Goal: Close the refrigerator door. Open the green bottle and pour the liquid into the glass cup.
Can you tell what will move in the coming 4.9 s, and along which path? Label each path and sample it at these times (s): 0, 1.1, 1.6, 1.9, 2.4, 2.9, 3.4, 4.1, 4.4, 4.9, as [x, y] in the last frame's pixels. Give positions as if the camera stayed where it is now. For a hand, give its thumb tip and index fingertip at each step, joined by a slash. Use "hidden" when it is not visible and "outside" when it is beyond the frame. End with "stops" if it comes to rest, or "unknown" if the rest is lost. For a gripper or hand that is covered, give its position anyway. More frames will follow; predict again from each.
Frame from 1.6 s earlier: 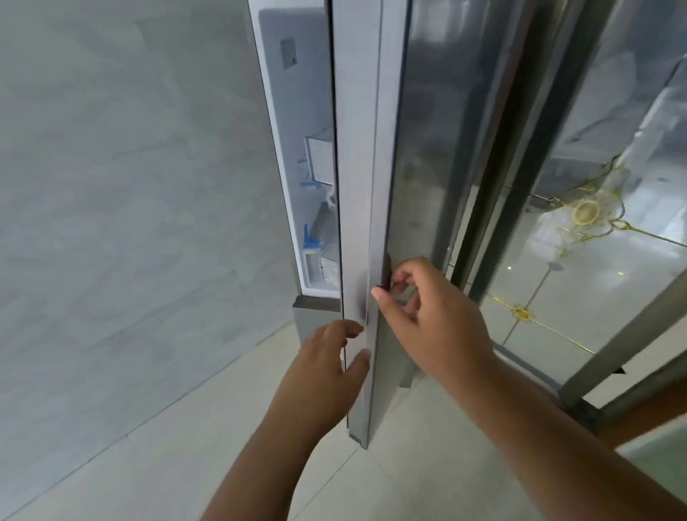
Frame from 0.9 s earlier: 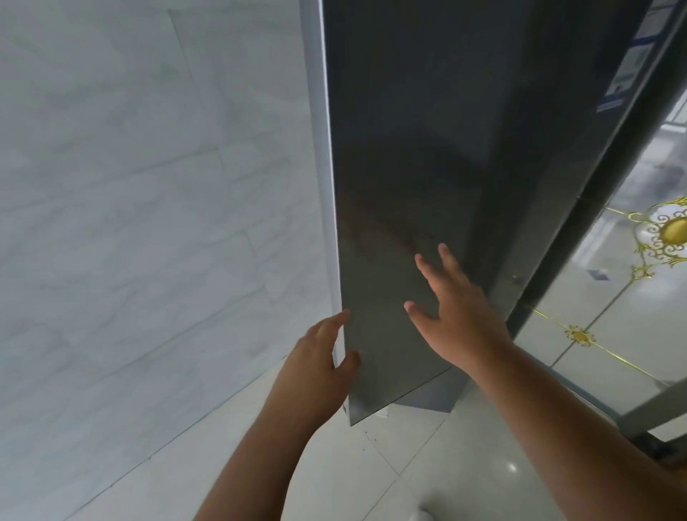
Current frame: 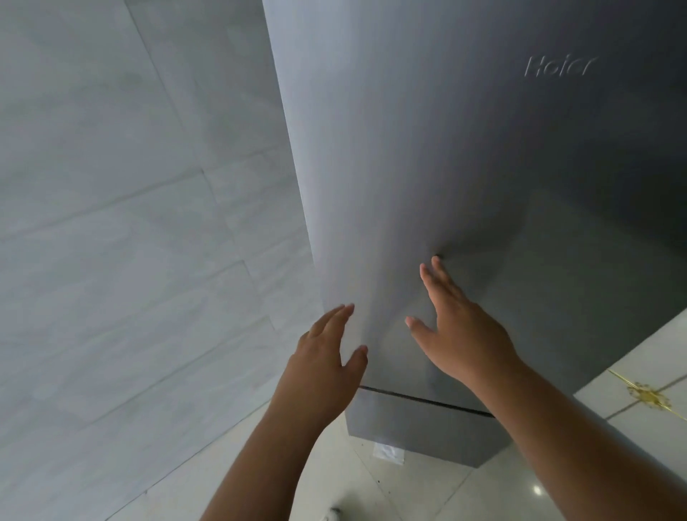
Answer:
gray refrigerator door: [472, 193] [494, 210] [494, 210] [494, 210] hidden hidden hidden hidden hidden hidden
left hand: [365, 340]/[351, 296] [511, 361]/[533, 335] outside outside unknown
right hand: [407, 313]/[426, 258] [577, 412]/[610, 410] outside outside unknown

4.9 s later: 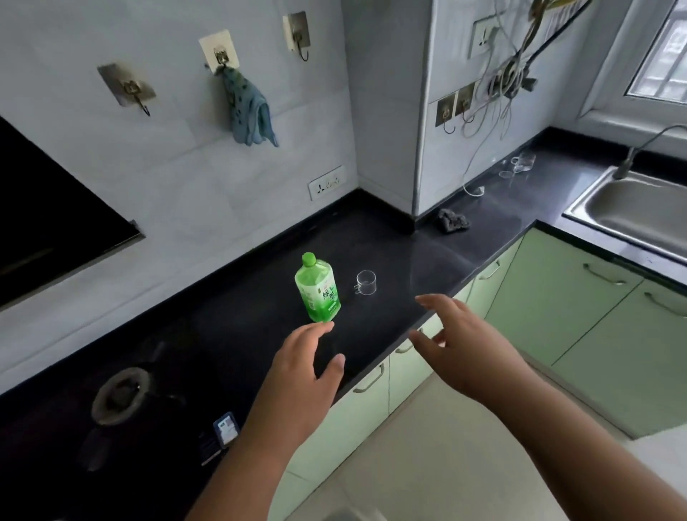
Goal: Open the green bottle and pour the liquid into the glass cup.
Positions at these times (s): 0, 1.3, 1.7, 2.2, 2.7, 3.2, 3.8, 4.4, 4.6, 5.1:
green plastic bottle: [317, 290] [324, 280] [321, 288] [300, 239] [306, 212] [313, 218] [312, 208] [311, 210] [304, 201] [300, 208]
green bottle cap: [309, 259] [311, 250] [310, 259] [299, 195] [305, 154] [319, 143] [320, 137] [317, 136] [310, 137] [309, 136]
left hand: [338, 351]/[335, 318] [318, 265]/[310, 258] [302, 268]/[304, 261] [323, 220]/[293, 207] [327, 183]/[298, 171] [327, 191]/[306, 157] [332, 182]/[307, 151] [330, 180]/[302, 155] [325, 176]/[292, 154] [323, 180]/[290, 153]
right hand: [407, 328]/[417, 292] [310, 251]/[311, 249] [307, 263]/[309, 257] [296, 200]/[291, 195] [295, 150]/[313, 157] [302, 136]/[332, 145] [301, 133]/[332, 136] [300, 134]/[329, 135] [288, 126]/[326, 141] [290, 129]/[326, 134]

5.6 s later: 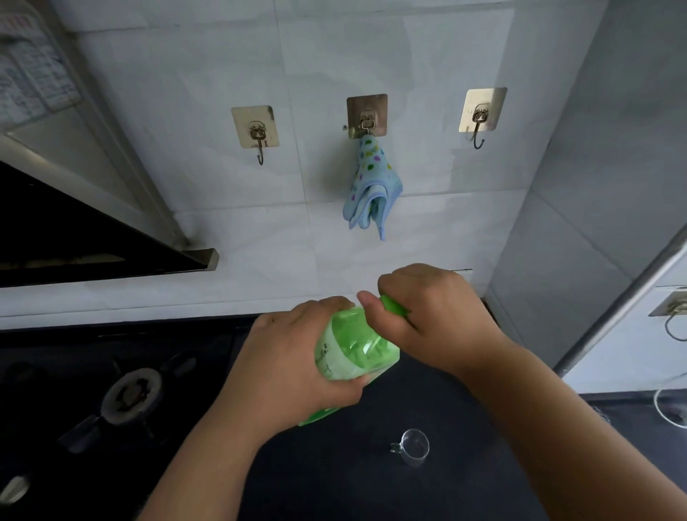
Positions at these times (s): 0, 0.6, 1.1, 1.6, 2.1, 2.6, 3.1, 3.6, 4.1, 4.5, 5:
green plastic bottle: [350, 357] [356, 344] [338, 347] [333, 349] [330, 355] [329, 360] [332, 360] [360, 379] [405, 384] stops
green bottle cap: [392, 305] [386, 293] [370, 295] [358, 300] [358, 312] [351, 316] [356, 328] [416, 368] [451, 396] [444, 417] [441, 417]
left hand: [368, 380]/[353, 301] [369, 372]/[352, 296] [351, 370]/[339, 300] [347, 371]/[334, 303] [342, 376]/[330, 312] [338, 378]/[326, 315] [334, 383]/[327, 328] [364, 400]/[357, 355] [404, 403]/[398, 353] [399, 394]/[390, 340] [391, 406]/[375, 348]
right hand: [360, 294]/[405, 311] [365, 275]/[413, 306] [350, 299]/[369, 290] [346, 312]/[332, 287] [357, 333]/[338, 316] [340, 327]/[345, 309] [357, 344]/[348, 321] [414, 383]/[410, 361] [443, 406]/[446, 390] [444, 423]/[442, 409] [443, 424]/[438, 406]

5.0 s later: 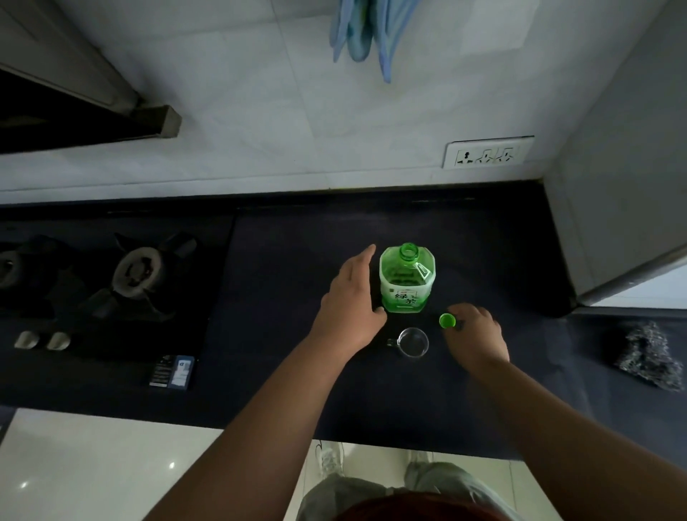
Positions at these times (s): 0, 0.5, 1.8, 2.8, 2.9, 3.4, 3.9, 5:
green plastic bottle: [407, 279] [407, 279] [407, 279] [401, 272] [403, 254] [406, 140] [432, 106] [477, 29]
small glass cup with handle: [412, 343] [409, 344] [316, 276] [314, 258] [314, 257] [263, 210] [230, 222] [199, 209]
left hand: [383, 309]/[371, 243] [367, 352]/[371, 318] [294, 291]/[299, 295] [290, 270]/[295, 270] [288, 262]/[294, 265] [218, 217]/[230, 223] [170, 226]/[190, 234] [140, 206]/[159, 225]
right hand: [449, 327]/[447, 308] [402, 360]/[413, 327] [387, 293]/[429, 227] [381, 288]/[416, 238] [381, 271]/[418, 216] [389, 197]/[403, 55] [388, 185]/[358, 7] [414, 132]/outside

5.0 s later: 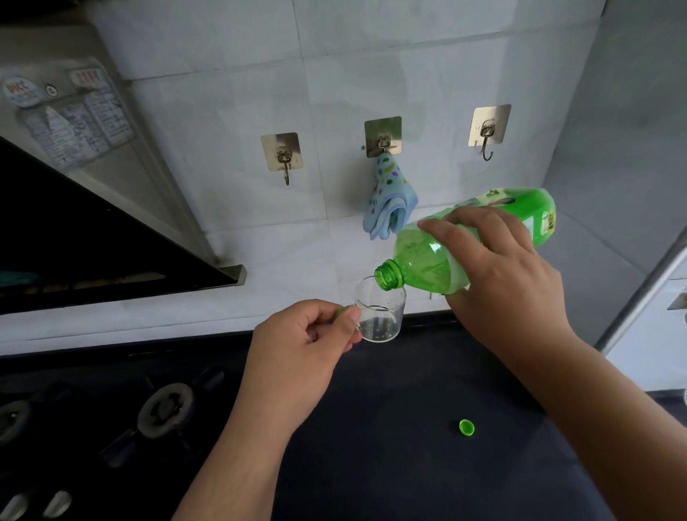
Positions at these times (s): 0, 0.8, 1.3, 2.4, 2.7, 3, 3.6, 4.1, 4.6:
green plastic bottle: [470, 238] [467, 225] [472, 229] [476, 224] [475, 220] [460, 238] [439, 309] [422, 399] [412, 434]
small glass cup with handle: [379, 309] [378, 300] [383, 304] [386, 306] [384, 305] [382, 304] [374, 315] [367, 373] [369, 411]
left hand: [356, 309]/[357, 318] [355, 297]/[356, 308] [360, 303]/[361, 311] [364, 302]/[365, 310] [362, 302]/[363, 311] [361, 302]/[362, 311] [354, 319]/[358, 325] [349, 383]/[357, 382] [355, 428]/[360, 420]
right hand: [455, 275]/[435, 225] [454, 263]/[428, 214] [458, 266]/[433, 218] [462, 265]/[435, 219] [464, 263]/[434, 218] [453, 271]/[432, 217] [429, 325]/[448, 271] [418, 413]/[433, 368] [421, 451]/[423, 408]

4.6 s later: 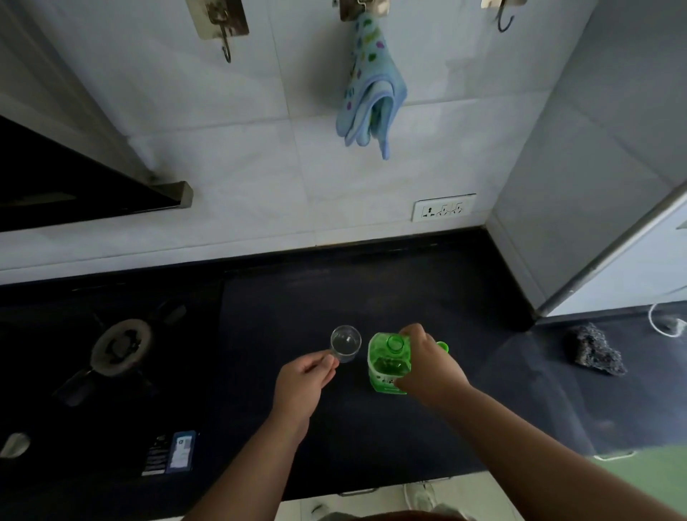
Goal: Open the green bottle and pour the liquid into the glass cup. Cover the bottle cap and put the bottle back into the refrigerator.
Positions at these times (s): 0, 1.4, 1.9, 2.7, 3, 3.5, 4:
green plastic bottle: [390, 363] [383, 371] [388, 387] [388, 387] [388, 388] [389, 390] [397, 354]
green bottle cap: [442, 347] [442, 347] [442, 347] [442, 347] [435, 345] [422, 341] [408, 293]
small glass cup with handle: [345, 343] [346, 369] stops
left hand: [330, 360]/[335, 353] [336, 385]/[339, 380] [368, 418]/[359, 358] [402, 409]/[373, 366] [402, 410]/[372, 368] [404, 411]/[374, 371] [420, 373]/[377, 315]
right hand: [399, 379]/[402, 338] [396, 388]/[394, 344] [397, 401]/[395, 355] [437, 370]/[430, 341] [460, 374]/[439, 367] [423, 353]/[410, 337] [413, 312]/[403, 283]

